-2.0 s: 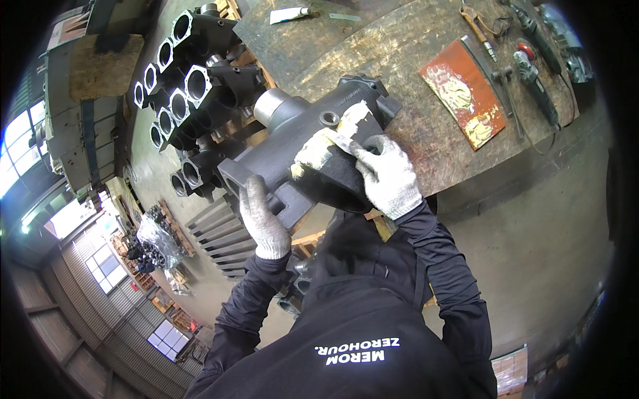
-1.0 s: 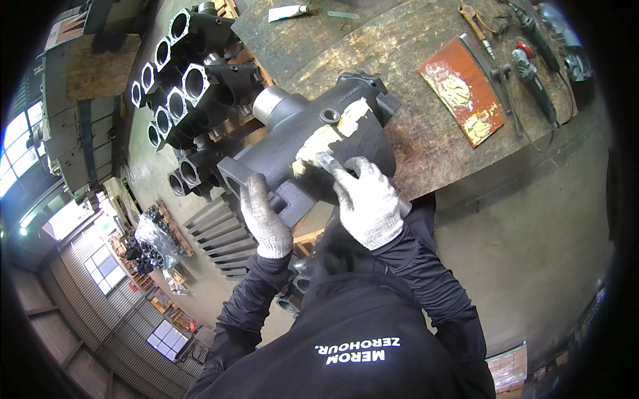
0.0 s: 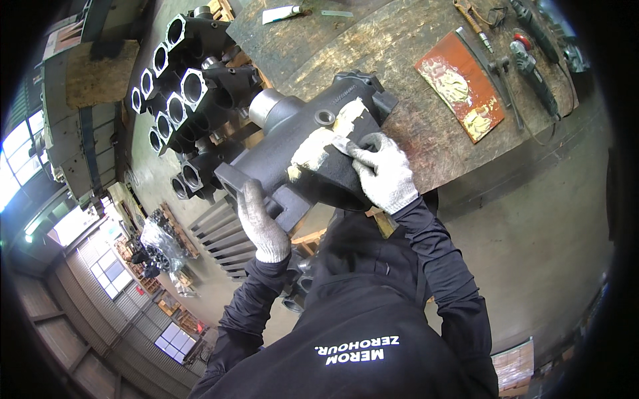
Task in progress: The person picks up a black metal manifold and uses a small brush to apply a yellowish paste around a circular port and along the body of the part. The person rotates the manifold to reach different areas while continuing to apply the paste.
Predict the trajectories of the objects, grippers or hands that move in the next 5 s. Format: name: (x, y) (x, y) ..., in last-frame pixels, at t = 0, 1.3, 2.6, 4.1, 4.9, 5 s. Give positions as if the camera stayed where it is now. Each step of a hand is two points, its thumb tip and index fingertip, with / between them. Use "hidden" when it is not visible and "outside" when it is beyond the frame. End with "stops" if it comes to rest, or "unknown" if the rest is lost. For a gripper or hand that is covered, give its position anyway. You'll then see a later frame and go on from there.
black cast metal manifold: (301, 148) (311, 146) (316, 151) (304, 151) stops
small putty knife with wooden handle: (348, 148) (488, 138) (449, 149) (363, 142) (344, 146) (341, 151)
left hand: (247, 192)/(255, 181) (224, 195)/(214, 179) (239, 190)/(246, 184) (253, 183)/(259, 176) stops
right hand: (356, 164)/(347, 148) (484, 147)/(489, 138) (457, 162)/(449, 153) (372, 157)/(363, 143) (355, 163)/(344, 149) (352, 168)/(342, 154)

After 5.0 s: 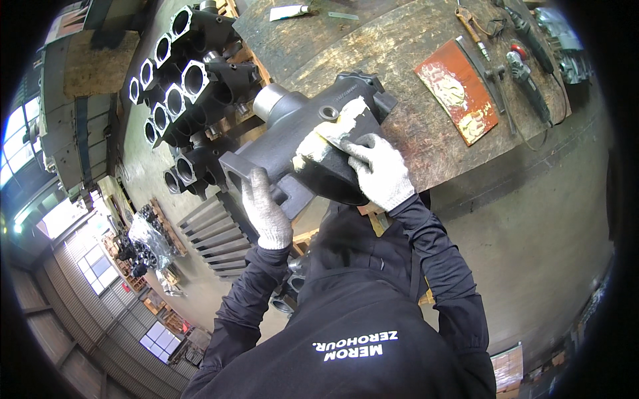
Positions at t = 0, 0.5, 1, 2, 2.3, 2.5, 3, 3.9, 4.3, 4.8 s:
black cast metal manifold: (305, 143) (305, 144) (309, 143) (307, 141) (307, 141) (307, 141) (309, 140) (318, 152) (328, 152) (325, 158)
small putty knife with wooden handle: (343, 145) (326, 165) (376, 130) (364, 127) (358, 133) (358, 137) (351, 149) (404, 164) (414, 165) (419, 162)
left hand: (256, 172)/(261, 166) (255, 173)/(261, 168) (251, 176)/(256, 169) (248, 179)/(251, 172) (247, 176)/(254, 170) (247, 174)/(252, 169) (250, 171)/(256, 166) (280, 201)/(268, 191) (291, 212)/(275, 191) (289, 216)/(278, 197)
right hand: (353, 161)/(344, 147) (340, 183)/(329, 167) (383, 148)/(380, 135) (371, 140)/(363, 128) (368, 148)/(361, 136) (367, 152)/(360, 139) (362, 164)/(354, 150) (411, 163)/(402, 153) (419, 166)/(413, 155) (423, 164)/(419, 154)

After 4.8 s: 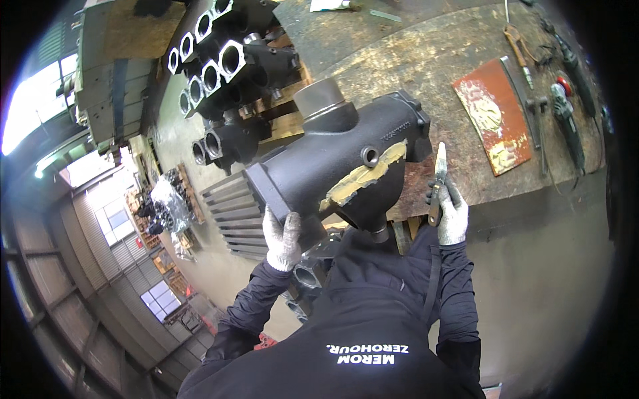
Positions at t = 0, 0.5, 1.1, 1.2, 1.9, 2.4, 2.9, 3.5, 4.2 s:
black cast metal manifold: (339, 163) (332, 160) (324, 164) (323, 164) (344, 159) (354, 158) (354, 154) (362, 160) (376, 193)
small putty knife with wooden handle: (438, 184) (319, 187) (325, 189) (322, 185) (368, 190) (471, 197) (470, 200) (480, 167) (469, 183)
left hand: (292, 214)/(286, 192) (300, 214)/(290, 190) (302, 216)/(291, 185) (300, 216)/(294, 185) (294, 205)/(295, 178) (278, 168)/(287, 166) (286, 166)/(287, 159) (344, 196)/(337, 149) (367, 280)/(370, 255)
right hand: (442, 186)/(441, 174) (338, 202)/(321, 184) (346, 202)/(328, 188) (342, 199)/(324, 184) (383, 207)/(372, 189) (473, 211)/(475, 201) (455, 220)/(464, 213) (455, 181)/(461, 171) (443, 192)/(454, 188)

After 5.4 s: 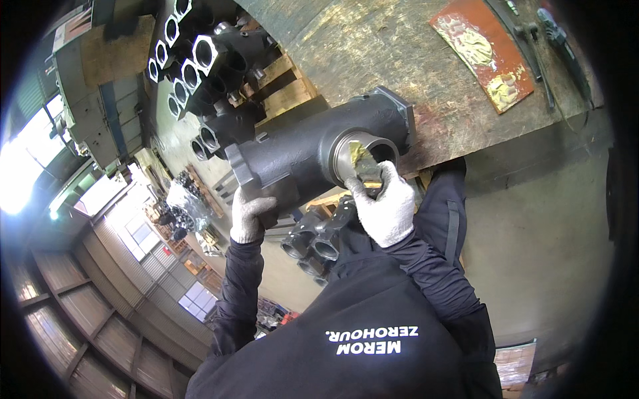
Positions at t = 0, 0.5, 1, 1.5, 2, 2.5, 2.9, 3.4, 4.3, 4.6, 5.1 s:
small putty knife with wooden handle: (365, 165) (481, 122) (499, 124) (497, 124) (501, 120) (506, 123) (506, 118) (490, 139) (400, 135) (401, 132) (393, 140)
left hand: (268, 202)/(265, 177) (274, 201)/(271, 180) (252, 198)/(249, 179) (247, 207)/(240, 207) (233, 213)/(228, 191) (226, 208)/(226, 210) (230, 208)/(228, 202) (246, 203)/(241, 205) (244, 207)/(241, 185) (244, 205)/(241, 182) (246, 206)/(242, 193)
right hand: (347, 181)/(368, 175) (473, 136)/(477, 126) (494, 136)/(502, 128) (493, 134)/(501, 125) (497, 131)/(503, 124) (500, 133)/(508, 122) (504, 129)/(509, 112) (492, 143)/(489, 135) (409, 155)/(405, 139) (409, 154)/(405, 137) (405, 156)/(400, 140)

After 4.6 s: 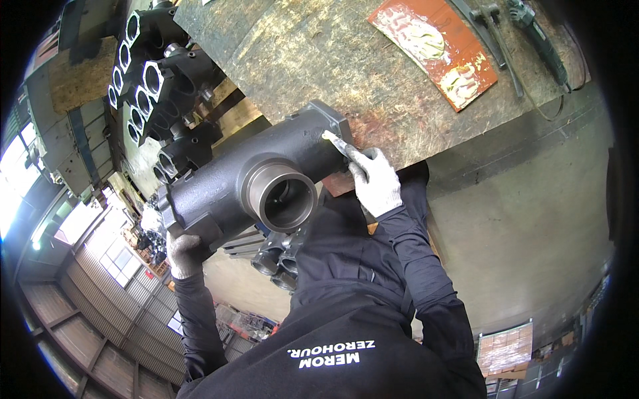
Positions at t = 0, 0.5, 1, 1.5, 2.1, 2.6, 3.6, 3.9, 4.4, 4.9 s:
black cast metal manifold: (255, 175) (256, 172) (256, 172) (257, 173) (255, 181) (242, 185) (240, 188) (238, 189) (245, 187) (244, 187)
small putty knife with wooden handle: (342, 147) (333, 156) (336, 148) (332, 155) (349, 157) (255, 213) (255, 210) (259, 207) (263, 200) (373, 180)
left hand: (190, 238)/(186, 215) (192, 239)/(188, 226) (194, 239)/(188, 221) (195, 240)/(191, 227) (208, 235)/(203, 216) (230, 236)/(227, 219) (229, 235)/(225, 221) (228, 236)/(224, 221) (229, 237)/(227, 215) (201, 228)/(202, 207)
right hand: (353, 169)/(347, 151) (348, 172)/(341, 155) (347, 168)/(342, 151) (343, 176)/(337, 158) (355, 187)/(349, 157) (276, 242)/(264, 214) (274, 242)/(263, 215) (276, 238)/(267, 212) (289, 231)/(276, 201) (355, 207)/(380, 185)

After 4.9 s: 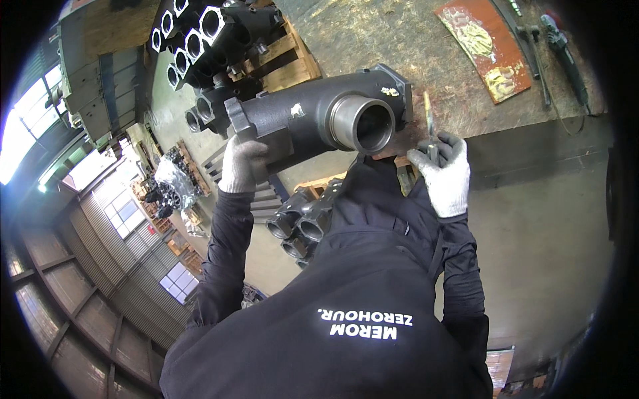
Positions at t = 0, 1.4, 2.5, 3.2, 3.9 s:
black cast metal manifold: (315, 116) (371, 117) (320, 114) (315, 114) (321, 113)
small putty knife with wooden handle: (431, 132) (446, 182) (459, 160) (412, 120) (473, 106)
left hand: (260, 146)/(265, 128) (383, 219)/(386, 177) (248, 163)/(251, 142) (244, 163)/(246, 140) (249, 168)/(254, 148)
right hand: (415, 150)/(435, 139) (424, 184)/(432, 192) (439, 161)/(444, 166) (414, 133)/(421, 118) (467, 113)/(476, 105)

